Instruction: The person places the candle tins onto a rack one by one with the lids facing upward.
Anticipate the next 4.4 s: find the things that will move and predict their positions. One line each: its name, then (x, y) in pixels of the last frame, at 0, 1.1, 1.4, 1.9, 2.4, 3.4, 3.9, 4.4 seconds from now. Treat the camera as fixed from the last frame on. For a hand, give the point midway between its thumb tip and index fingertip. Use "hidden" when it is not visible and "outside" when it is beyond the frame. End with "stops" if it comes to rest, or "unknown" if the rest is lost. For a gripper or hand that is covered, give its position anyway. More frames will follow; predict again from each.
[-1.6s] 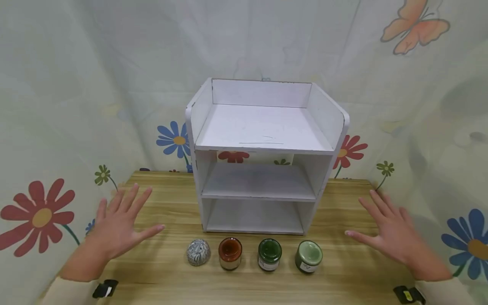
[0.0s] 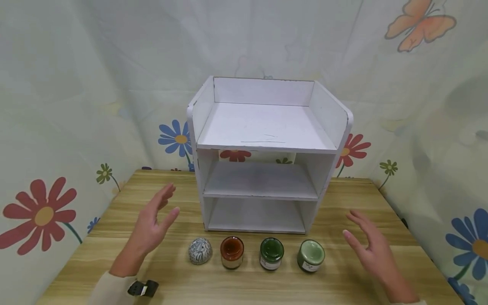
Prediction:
left hand: (174, 195) (183, 187) (185, 183) (189, 177) (193, 175) (197, 172) stops
right hand: (337, 221) (329, 236) (326, 240) (321, 244) (316, 246) (309, 246) (306, 248) (304, 250)

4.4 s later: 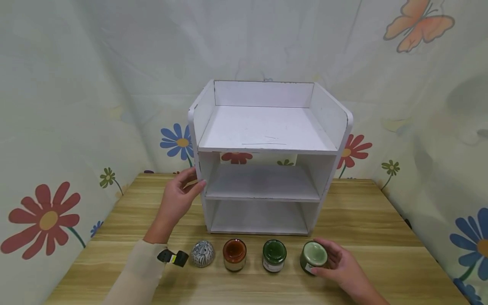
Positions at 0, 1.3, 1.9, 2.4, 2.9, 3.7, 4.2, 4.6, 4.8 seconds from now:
light green glass candle jar with black lid: (313, 258) (314, 257) (314, 258) (313, 258) (313, 256) (314, 252) (314, 250) (312, 246) (312, 243)
right hand: (306, 252) (304, 252) (302, 253) (302, 254) (302, 251) (305, 246) (306, 244) (304, 240) (304, 238)

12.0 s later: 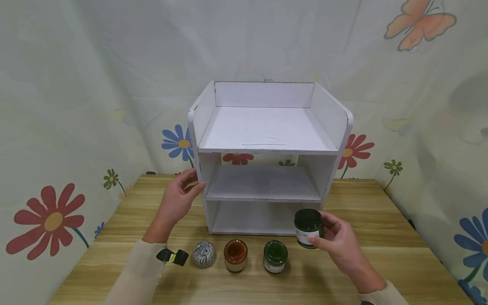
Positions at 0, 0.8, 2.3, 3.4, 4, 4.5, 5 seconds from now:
light green glass candle jar with black lid: (309, 228) (307, 227) (304, 221) (301, 213) (297, 211) (291, 210) (286, 204)
right hand: (302, 223) (301, 222) (296, 218) (294, 208) (290, 207) (285, 206) (280, 201)

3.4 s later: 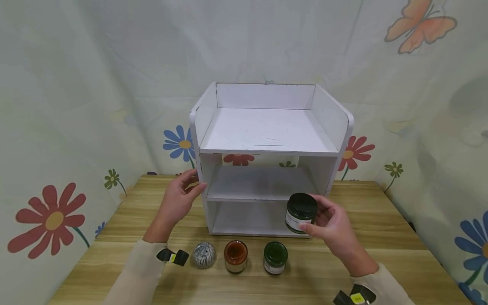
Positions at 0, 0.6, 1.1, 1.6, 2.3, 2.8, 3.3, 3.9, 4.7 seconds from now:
light green glass candle jar with black lid: (301, 213) (298, 212) (292, 211) (286, 205) (283, 204) (281, 202) (275, 198) (270, 191) (263, 184)
right hand: (294, 209) (291, 208) (285, 207) (280, 202) (277, 200) (274, 198) (268, 193) (263, 187) (257, 180)

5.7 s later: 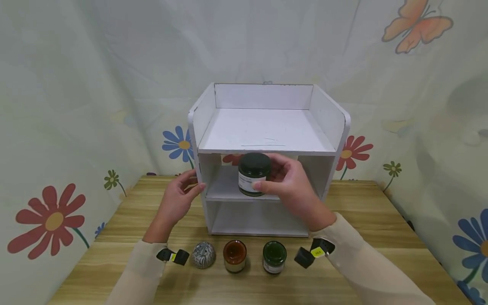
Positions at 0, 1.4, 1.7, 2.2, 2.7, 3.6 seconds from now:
light green glass candle jar with black lid: (255, 175) (249, 153) (247, 150) (238, 144) (233, 137) (226, 131)
right hand: (248, 171) (245, 151) (242, 147) (234, 141) (228, 134) (221, 129)

